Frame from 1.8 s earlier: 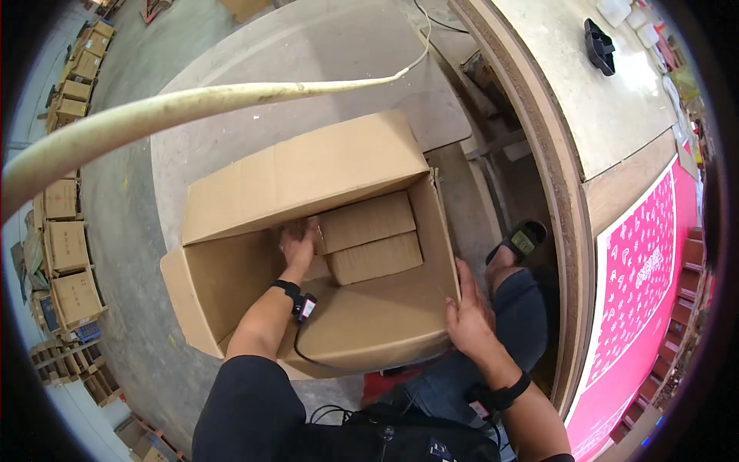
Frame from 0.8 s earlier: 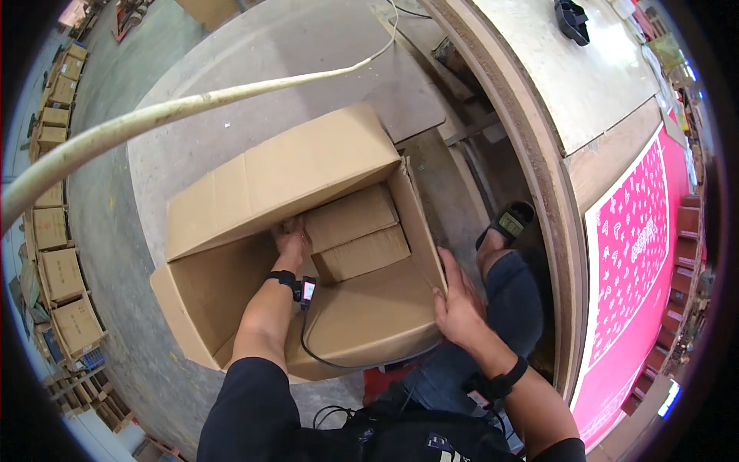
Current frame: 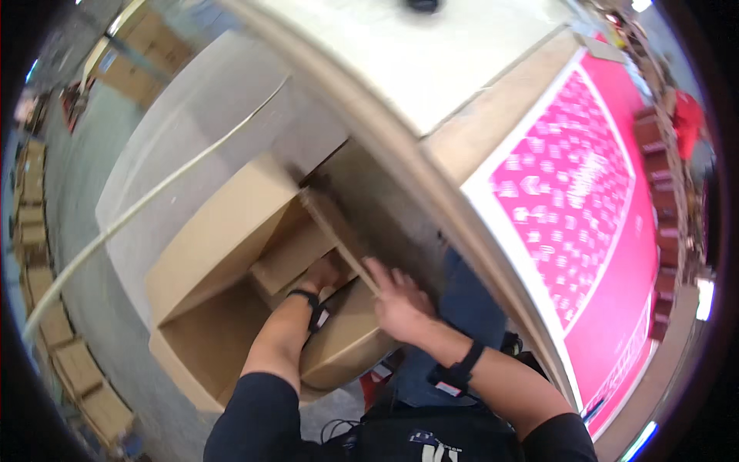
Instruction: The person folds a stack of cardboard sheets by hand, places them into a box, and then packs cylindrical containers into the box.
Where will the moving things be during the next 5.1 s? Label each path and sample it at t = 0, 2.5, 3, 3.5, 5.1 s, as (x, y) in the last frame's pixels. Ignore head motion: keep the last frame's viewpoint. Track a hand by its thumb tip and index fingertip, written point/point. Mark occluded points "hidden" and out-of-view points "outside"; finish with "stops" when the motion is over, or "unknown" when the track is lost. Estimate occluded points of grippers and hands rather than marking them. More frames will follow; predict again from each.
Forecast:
pair of paper-wrapped cylinders: hidden (444, 415) (439, 414) (418, 405) hidden
right hand: (375, 303)/(364, 260) (451, 412)/(446, 420) (446, 411)/(443, 417) (426, 406)/(420, 410) unknown

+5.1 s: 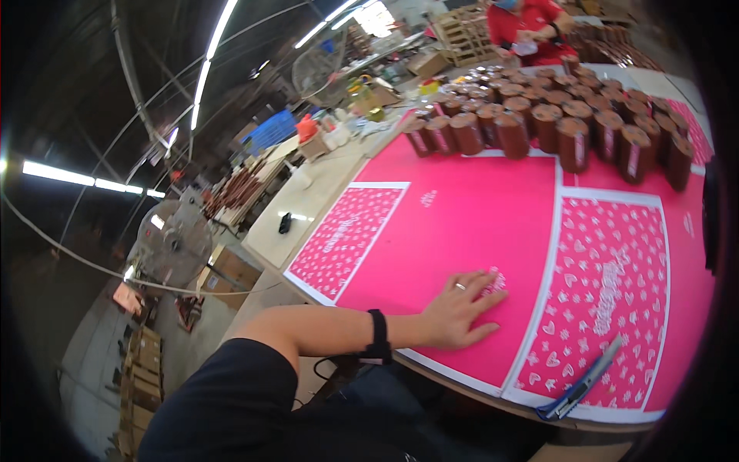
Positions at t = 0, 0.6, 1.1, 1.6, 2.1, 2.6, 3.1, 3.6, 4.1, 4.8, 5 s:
pair of paper-wrapped cylinders: hidden hidden hidden (597, 242) (557, 246) (556, 246) (568, 250) (563, 248) (557, 214) (540, 191) (546, 189)

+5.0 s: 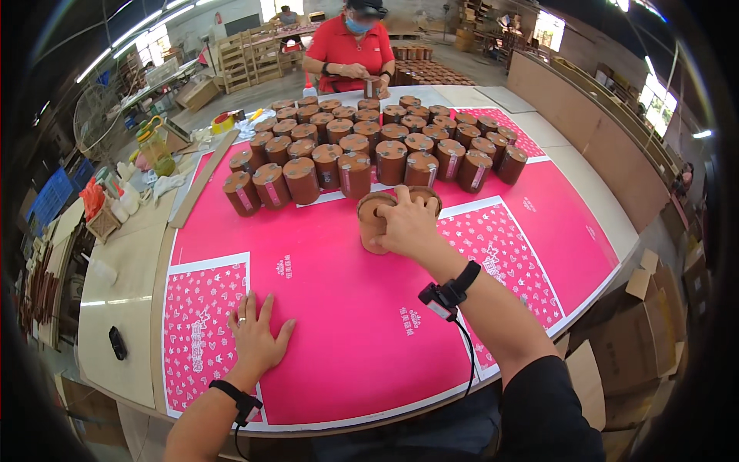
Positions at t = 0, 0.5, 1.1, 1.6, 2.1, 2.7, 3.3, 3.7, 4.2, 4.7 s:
pair of paper-wrapped cylinders: (394, 217) (429, 209) (423, 217) (423, 217) (423, 217) (423, 217) (433, 215) (440, 218) (458, 225) (458, 225)
pair of paper-wrapped cylinders: hidden hidden (488, 434) (467, 441) (483, 447) (597, 347) (487, 192) (503, 211) (490, 203) (490, 203)
left hand: (290, 324)/(266, 297) (263, 315)/(249, 290) (412, 337)/(407, 298) (441, 371)/(444, 328) (424, 385)/(426, 345) (400, 275)/(368, 229) (416, 251)/(395, 217) (416, 248)/(397, 213) (383, 288)/(378, 251) (397, 323)/(393, 287)
right hand: (377, 243)/(382, 217) (417, 247)/(429, 212) (494, 431)/(496, 429) (469, 443)/(475, 437) (471, 440)/(478, 427) (587, 379)/(603, 357) (476, 213)/(475, 190) (492, 224)/(492, 205) (545, 291)/(551, 276) (500, 430)/(510, 440)

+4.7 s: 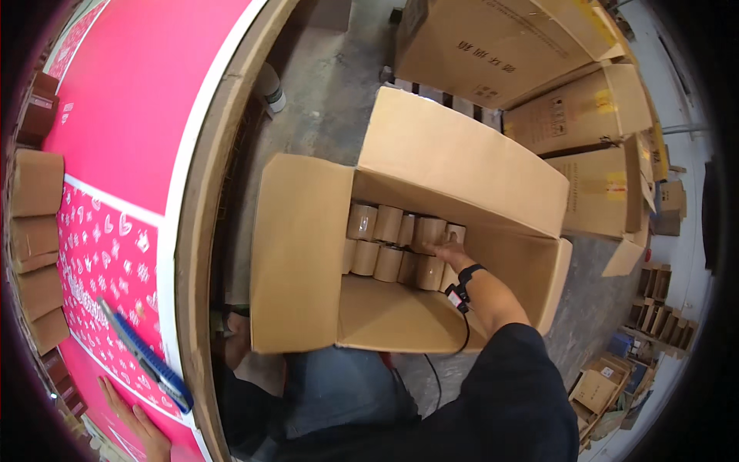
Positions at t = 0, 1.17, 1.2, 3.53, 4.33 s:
left hand: (133, 403)/(104, 378) (143, 415)/(110, 388) (142, 413)/(109, 386) unknown
right hand: (420, 244)/(450, 233) (422, 257)/(446, 242) (422, 257)/(445, 241) (57, 167)/(53, 120) (75, 160)/(53, 124)

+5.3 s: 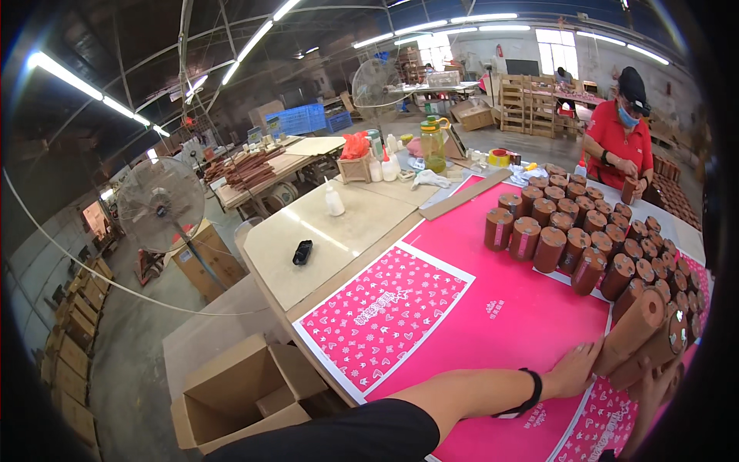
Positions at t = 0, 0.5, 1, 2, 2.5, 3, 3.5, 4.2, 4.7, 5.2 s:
left hand: (588, 380)/(597, 335) (566, 389)/(573, 362) (565, 390)/(565, 378) (536, 302)/(547, 285) unknown

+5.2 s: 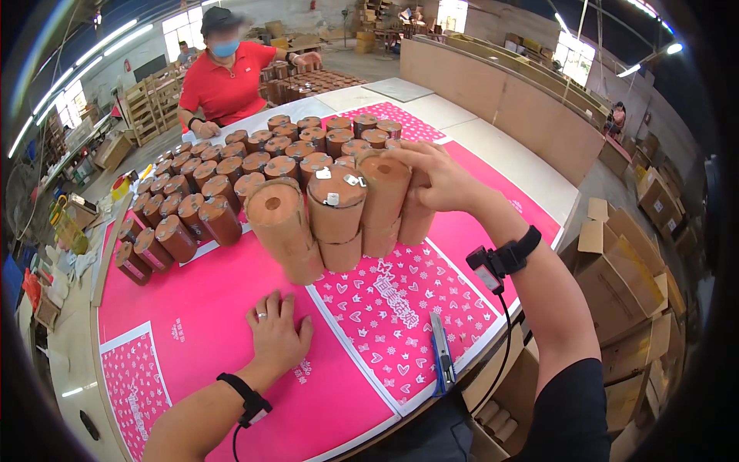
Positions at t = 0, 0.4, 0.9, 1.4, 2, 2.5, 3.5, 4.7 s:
pair of paper-wrapped cylinders: hidden hidden (460, 407) (448, 413) hidden hidden hidden (430, 244)
left hand: (306, 321)/(287, 296) (268, 301)/(261, 280) (219, 291)/(210, 269) (246, 295)/(229, 267) (284, 309)/(259, 273) (275, 309)/(256, 281) (276, 311)/(257, 287) (304, 319)/(285, 294)
right hand: (413, 190)/(388, 157) (545, 292)/(543, 283) (461, 400)/(472, 390) (448, 398)/(464, 386) (452, 400)/(460, 395) (453, 410)/(462, 404) (456, 409)/(465, 400) (406, 274)/(432, 225)

